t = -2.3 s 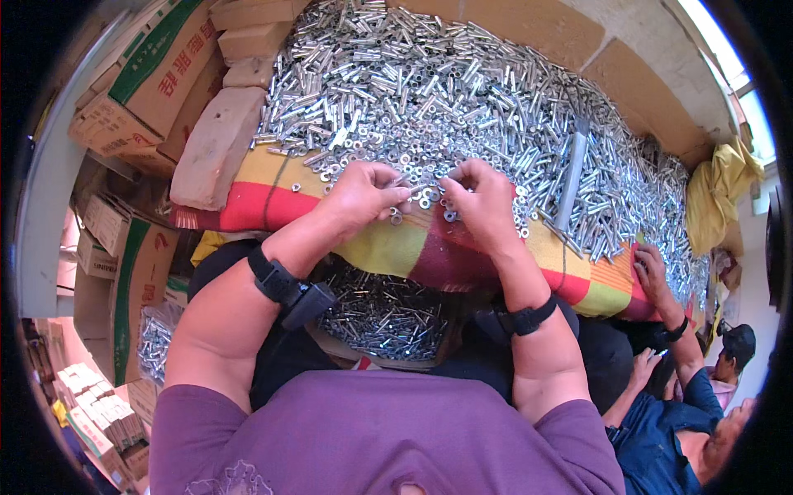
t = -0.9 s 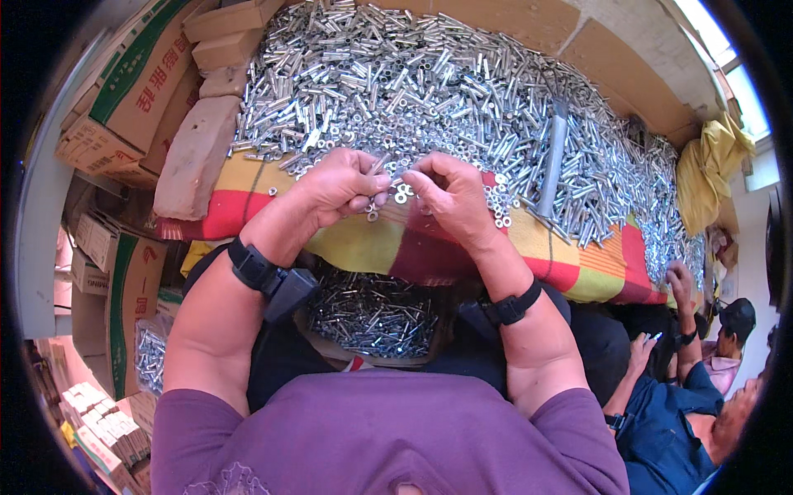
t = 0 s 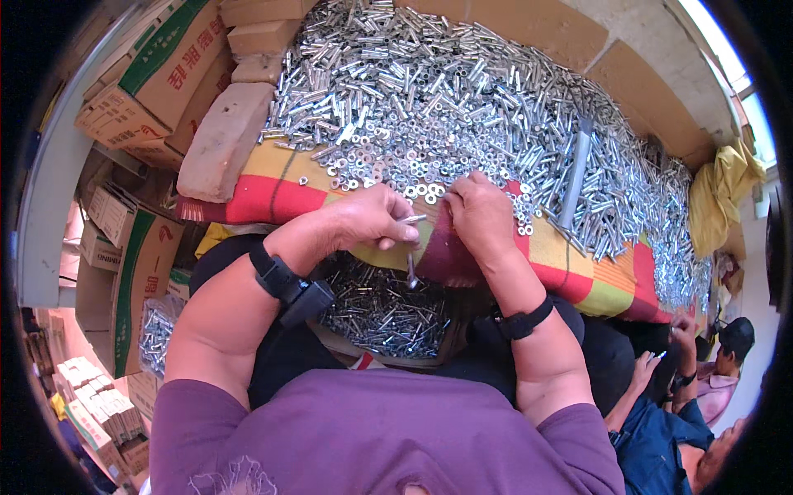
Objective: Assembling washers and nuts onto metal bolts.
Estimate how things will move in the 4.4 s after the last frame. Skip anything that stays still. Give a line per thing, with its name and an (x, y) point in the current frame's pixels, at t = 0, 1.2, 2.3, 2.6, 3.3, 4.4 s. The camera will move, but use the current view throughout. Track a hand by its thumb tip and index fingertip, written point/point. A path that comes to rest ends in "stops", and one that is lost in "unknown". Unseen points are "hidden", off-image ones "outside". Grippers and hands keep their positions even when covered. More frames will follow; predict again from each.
silver sleeve bolt with washer and nut: (410, 220) (433, 203) (438, 189) (438, 176) hidden hidden
left hand: (419, 233)/(411, 241) (429, 202)/(434, 204) (433, 188)/(432, 197) (438, 177)/(438, 183) (392, 191)/(384, 196) (421, 154)/(439, 143)
right hand: (453, 193)/(458, 192) (451, 191)/(449, 197) (455, 188)/(450, 182) (449, 163)/(456, 181) (528, 161)/(540, 171) (494, 140)/(499, 159)

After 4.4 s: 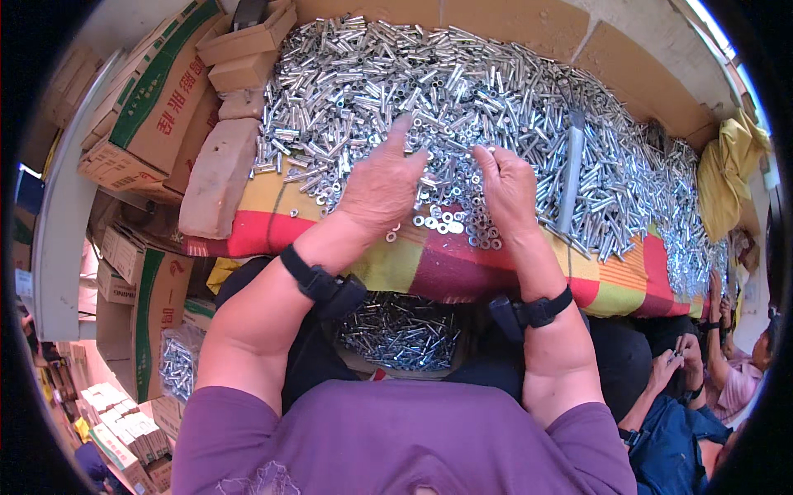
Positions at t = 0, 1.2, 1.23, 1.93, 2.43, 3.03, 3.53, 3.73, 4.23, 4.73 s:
bunch of silver sleeve bolts: hidden (388, 173) (389, 173) (390, 192) (391, 206) (374, 189) (379, 198) (360, 148) (372, 155) (377, 167)
silver threaded bolt: (463, 147) (408, 195) (409, 195) (399, 197) hidden hidden hidden hidden hidden hidden
silver threaded bolt: hidden hidden hidden hidden (436, 175) (409, 192) hidden hidden hidden hidden
silver threaded bolt: hidden hidden hidden hidden hidden hidden hidden hidden (459, 146) (428, 169)
silver metal sleeve: hidden hidden hidden hidden hidden hidden hidden (387, 147) (388, 146) (406, 174)
left hand: (404, 174)/(421, 160) (389, 153)/(411, 160) (389, 152)/(411, 159) (401, 178)/(414, 181) (410, 203)/(415, 213) (366, 158)/(392, 168) (380, 167)/(395, 177) (383, 154)/(369, 157) (393, 157)/(399, 160) (401, 168)/(400, 173)
right hand: (477, 150)/(486, 169) (425, 212)/(417, 194) (422, 215)/(412, 196) (411, 203)/(412, 197) (444, 175)/(463, 180) (422, 196)/(426, 192) (436, 179)/(439, 177) (458, 171)/(453, 164) (469, 155)/(466, 158) (451, 162)/(445, 168)

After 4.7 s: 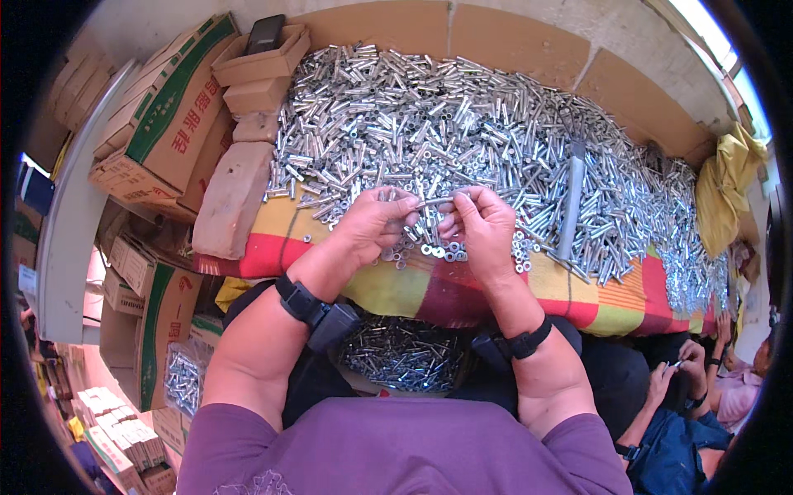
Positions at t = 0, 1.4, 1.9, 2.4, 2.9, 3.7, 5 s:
bunch of silver sleeve bolts: (389, 197) (386, 199) (403, 222) (408, 209) (413, 196) (433, 191) (474, 176)
silver threaded bolt: hidden (446, 195) (418, 221) hidden hidden hidden hidden
silver threaded bolt: hidden hidden hidden (465, 179) (445, 201) hidden hidden
silver metal sleeve: hidden hidden hidden (433, 187) (429, 204) hidden hidden
left hand: (413, 199)/(411, 203) (406, 204)/(407, 206) (405, 193)/(411, 206) (422, 194)/(408, 188) (432, 205)/(432, 203) (434, 196)/(432, 186) (484, 180)/(474, 177)
right hand: (459, 194)/(453, 200) (459, 194)/(462, 191) (418, 228)/(433, 231) (480, 189)/(487, 185) (456, 197)/(455, 204) (493, 181)/(503, 178) (492, 212)/(491, 203)

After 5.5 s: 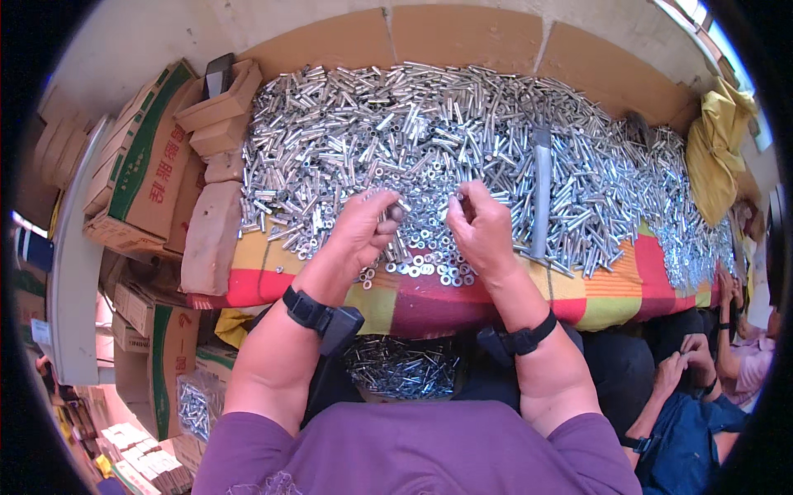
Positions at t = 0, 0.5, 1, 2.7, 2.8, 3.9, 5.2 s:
bunch of silver sleeve bolts: (393, 212) (379, 235) (364, 167) (360, 226) (361, 226) hidden (347, 236)
left hand: (399, 196)/(395, 202) (388, 207)/(393, 216) (375, 177)/(361, 167) (373, 206)/(370, 209) (373, 208)/(370, 211) (356, 200)/(333, 196) (353, 213)/(361, 216)
right hand: (452, 203)/(459, 198) (414, 234)/(414, 220) (429, 229)/(432, 230) (404, 242)/(398, 228) (402, 245)/(395, 229) (466, 201)/(467, 197) (478, 217)/(483, 217)

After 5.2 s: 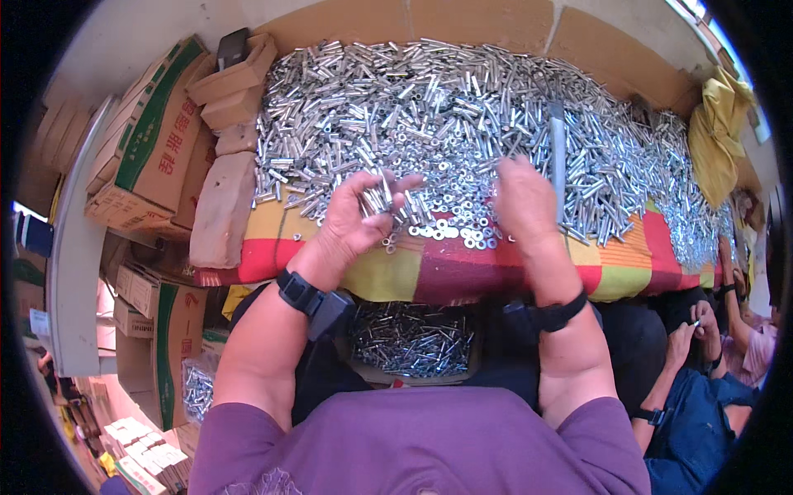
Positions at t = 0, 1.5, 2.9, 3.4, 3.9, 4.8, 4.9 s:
bunch of silver sleeve bolts: (377, 198) (402, 222) (400, 200) (396, 203) (401, 225) (409, 203) (396, 192)
left hand: (384, 175)/(391, 178) (415, 196)/(417, 204) (428, 206)/(425, 204) (423, 206)/(416, 204) (420, 198)/(418, 204) (413, 211)/(405, 200) (410, 202)/(398, 192)
right hand: (505, 185)/(509, 185) (431, 209)/(440, 221) (469, 163)/(462, 172) (466, 168)/(458, 182) (420, 219)/(430, 227) (532, 204)/(527, 197) (526, 200)/(526, 194)

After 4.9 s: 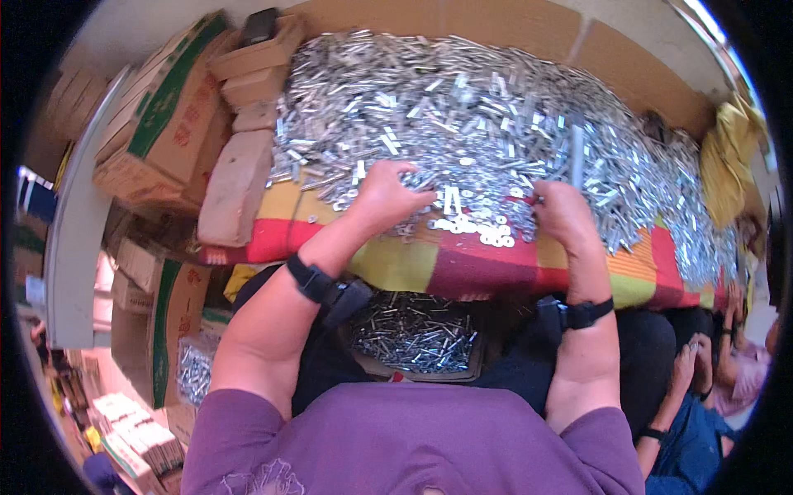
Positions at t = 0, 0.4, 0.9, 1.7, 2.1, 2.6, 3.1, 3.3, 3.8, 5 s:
bunch of silver sleeve bolts: (415, 182) (411, 189) (407, 185) (429, 190) hidden hidden hidden hidden hidden hidden
silver threaded bolt: hidden (512, 168) (439, 200) hidden hidden hidden hidden hidden hidden hidden
left hand: (429, 193)/(417, 182) (431, 166)/(429, 173) (421, 157)/(422, 166) (436, 159)/(441, 164) (435, 248)/(441, 229) (449, 300)/(458, 286) (458, 317)/(470, 304) (455, 321)/(466, 309) (462, 321)/(473, 309) (424, 196)/(452, 197)
right hand: (541, 202)/(541, 197) (523, 173)/(528, 175) (446, 216)/(459, 215) (436, 185)/(444, 149) (376, 258)/(386, 251) (377, 313)/(351, 306) (365, 329)/(357, 321) (380, 341)/(381, 329) (342, 326)/(342, 315) (373, 237)/(401, 190)

